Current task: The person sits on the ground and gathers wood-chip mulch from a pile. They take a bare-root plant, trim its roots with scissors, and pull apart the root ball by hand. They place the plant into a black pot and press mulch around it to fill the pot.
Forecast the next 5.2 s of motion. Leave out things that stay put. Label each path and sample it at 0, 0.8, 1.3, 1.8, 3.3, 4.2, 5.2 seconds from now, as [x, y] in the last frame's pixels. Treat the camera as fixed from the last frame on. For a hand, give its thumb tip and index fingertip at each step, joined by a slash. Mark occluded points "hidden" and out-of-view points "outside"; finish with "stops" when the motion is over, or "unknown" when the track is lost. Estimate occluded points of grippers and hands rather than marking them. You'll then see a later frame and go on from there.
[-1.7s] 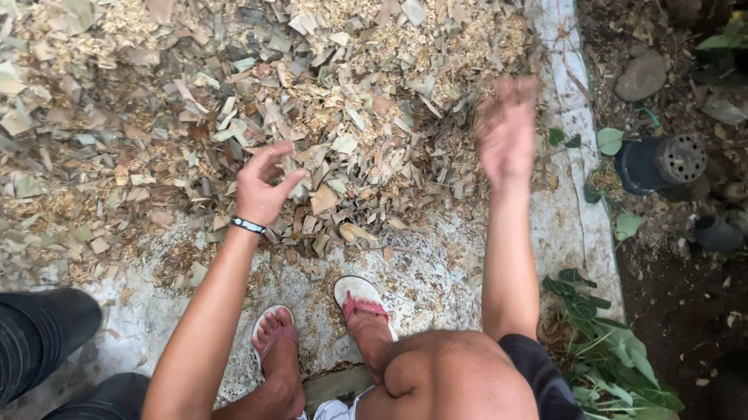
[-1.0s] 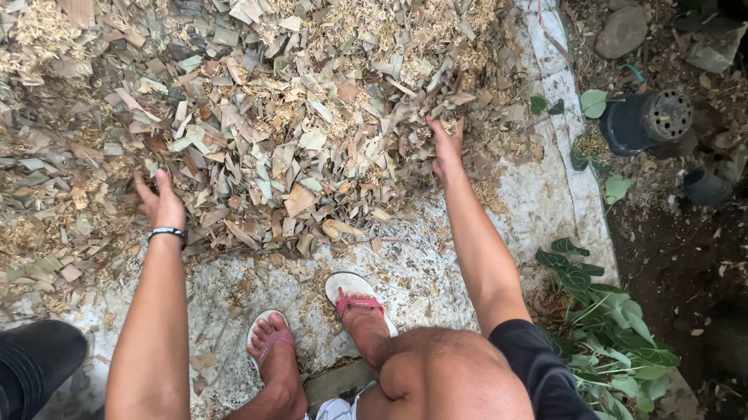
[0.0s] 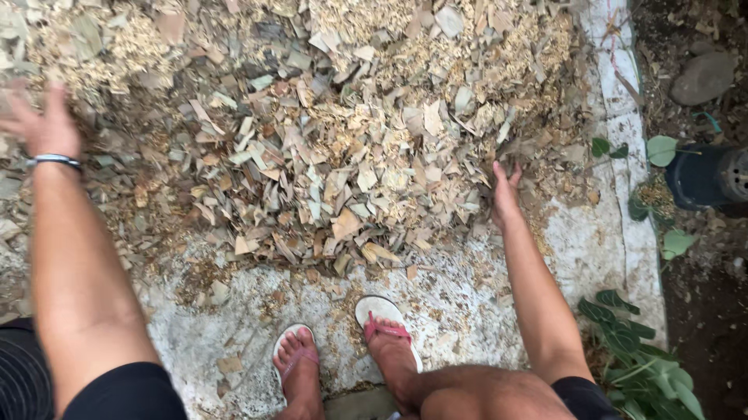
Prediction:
pile of wood-chip mulch: [345, 134] [324, 153] [320, 119] [313, 125] [333, 132] [336, 132] [344, 131]
left hand: [56, 68]/[4, 77] [245, 70]/[214, 48] unknown
right hand: [493, 151]/[519, 150] [467, 84]/[485, 28] outside [436, 10]/outside [426, 104]/[450, 43] [414, 147]/[445, 92] [616, 29]/[609, 15]

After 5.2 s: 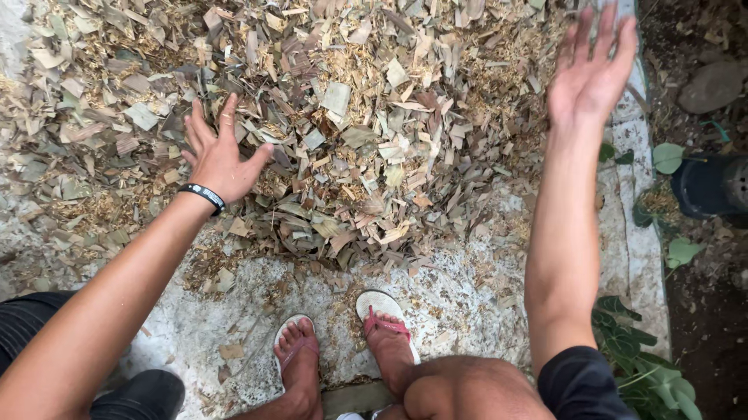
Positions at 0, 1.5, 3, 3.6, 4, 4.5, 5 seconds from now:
pile of wood-chip mulch: [345, 123] [348, 124] [340, 152] [334, 146] [337, 152] [345, 150] [342, 141]
left hand: [272, 147]/[227, 90] [305, 134]/[280, 88] [282, 190]/[264, 188] [262, 147]/[214, 102] [292, 219]/[280, 229] [284, 182]/[301, 176] [207, 135]/[147, 113]
right hand: [605, 28]/[599, 15] [408, 105]/[408, 82] [427, 190]/[441, 190] [474, 135]/[529, 98] [395, 208]/[409, 212] [431, 166]/[406, 165] [516, 130]/[533, 119]

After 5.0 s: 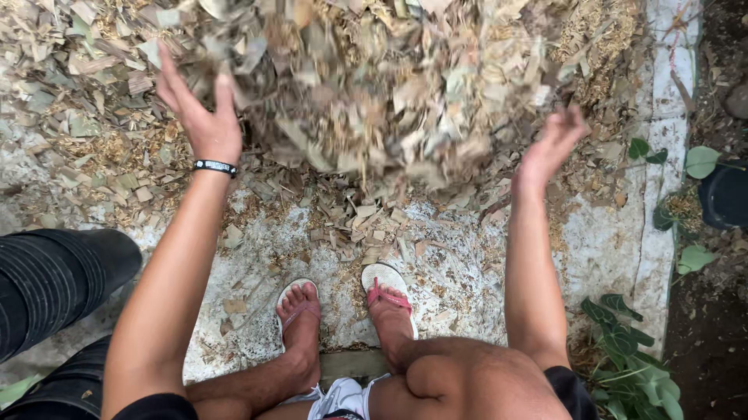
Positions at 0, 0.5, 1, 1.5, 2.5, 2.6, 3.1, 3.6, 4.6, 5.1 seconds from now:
pile of wood-chip mulch: [368, 99] [369, 102] [367, 96] [365, 105] [365, 121] [369, 117] [362, 120] [345, 126] [440, 186] [440, 186]
left hand: [223, 75]/[159, 42] [346, 128]/[337, 128] [262, 107]/[186, 93] [326, 151]/[335, 159] [349, 204]/[318, 218] [360, 185]/[337, 197] [377, 147]/[340, 95] [466, 174]/[457, 162] [279, 247]/[279, 223] [356, 219]/[353, 177]
right hand: [556, 108]/[574, 99] [429, 135]/[427, 139] [530, 141]/[565, 139] [415, 164]/[399, 165] [392, 224]/[405, 221] [389, 209]/[395, 208] [469, 176]/[447, 166] [551, 242]/[590, 193] [432, 385]/[429, 365] [419, 395]/[420, 370]

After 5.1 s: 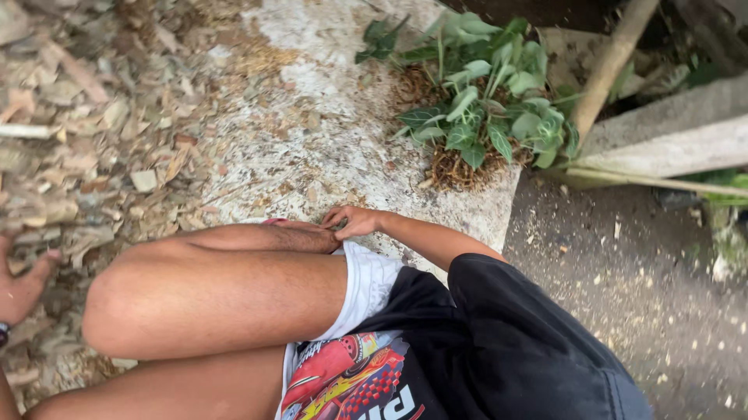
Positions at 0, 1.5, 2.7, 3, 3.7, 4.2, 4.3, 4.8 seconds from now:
bare-root plant with white-veined leaves: [392, 49] [390, 61] outside outside outside outside outside outside
right hand: [333, 242]/[318, 232] [383, 69]/[394, 47] outside outside outside [356, 177]/[351, 174] [364, 177]/[360, 173] [351, 186]/[346, 178]

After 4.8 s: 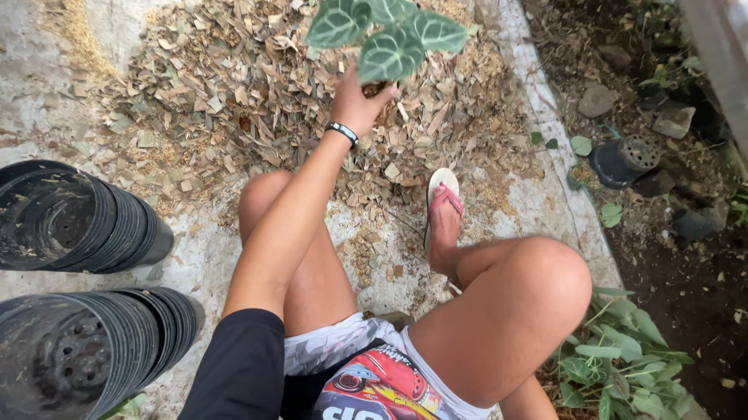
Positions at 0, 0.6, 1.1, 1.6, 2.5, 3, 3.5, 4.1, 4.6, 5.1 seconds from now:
bare-root plant with white-veined leaves: [381, 52] [399, 64] [402, 58] [414, 63] [415, 64] [430, 73] [434, 83] stops
left hand: [395, 89]/[379, 72] [403, 94]/[391, 60] [401, 87]/[399, 57] [408, 90]/[411, 68] [409, 95]/[408, 75] [426, 105]/[420, 84] [426, 116]/[418, 84] stops
right hand: [468, 316]/[467, 309] [446, 322]/[444, 313] [439, 321]/[437, 294] [428, 314]/[428, 294] [499, 227]/[497, 227] [447, 107]/[440, 96] [440, 114]/[441, 101] [434, 112]/[437, 108] [437, 114]/[441, 112] [435, 117]/[436, 105]

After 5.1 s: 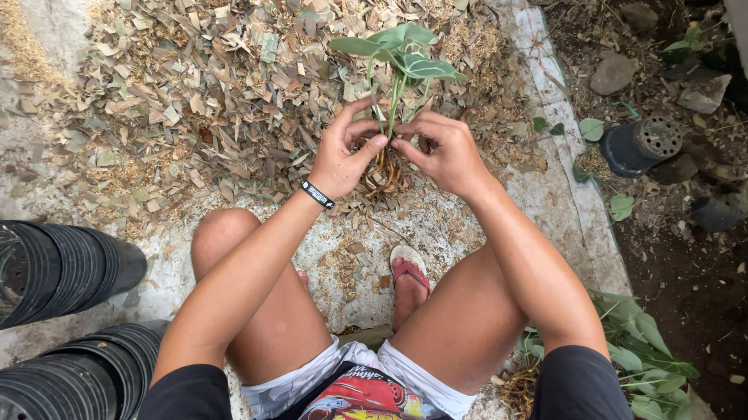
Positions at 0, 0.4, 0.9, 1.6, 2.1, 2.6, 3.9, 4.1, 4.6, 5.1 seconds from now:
bare-root plant with white-veined leaves: [393, 105] [393, 104] [374, 94] [388, 99] [389, 104] [387, 107] [402, 107] [401, 111] [396, 108] [386, 99]
left hand: [385, 140]/[373, 98] [383, 140]/[371, 100] [366, 122]/[356, 88] [381, 134]/[377, 108] [382, 136]/[377, 127] [378, 136]/[371, 134] [384, 141]/[377, 121] [393, 152]/[389, 131] [392, 150]/[388, 130] [383, 139]/[379, 121]
right hand: [399, 145]/[399, 131] [394, 145]/[398, 139] [393, 154]/[396, 148] [395, 145]/[400, 130] [391, 145]/[396, 138] [386, 144]/[396, 142] [411, 125]/[409, 124] [410, 128]/[409, 126] [402, 138]/[399, 120] [399, 141]/[401, 134]

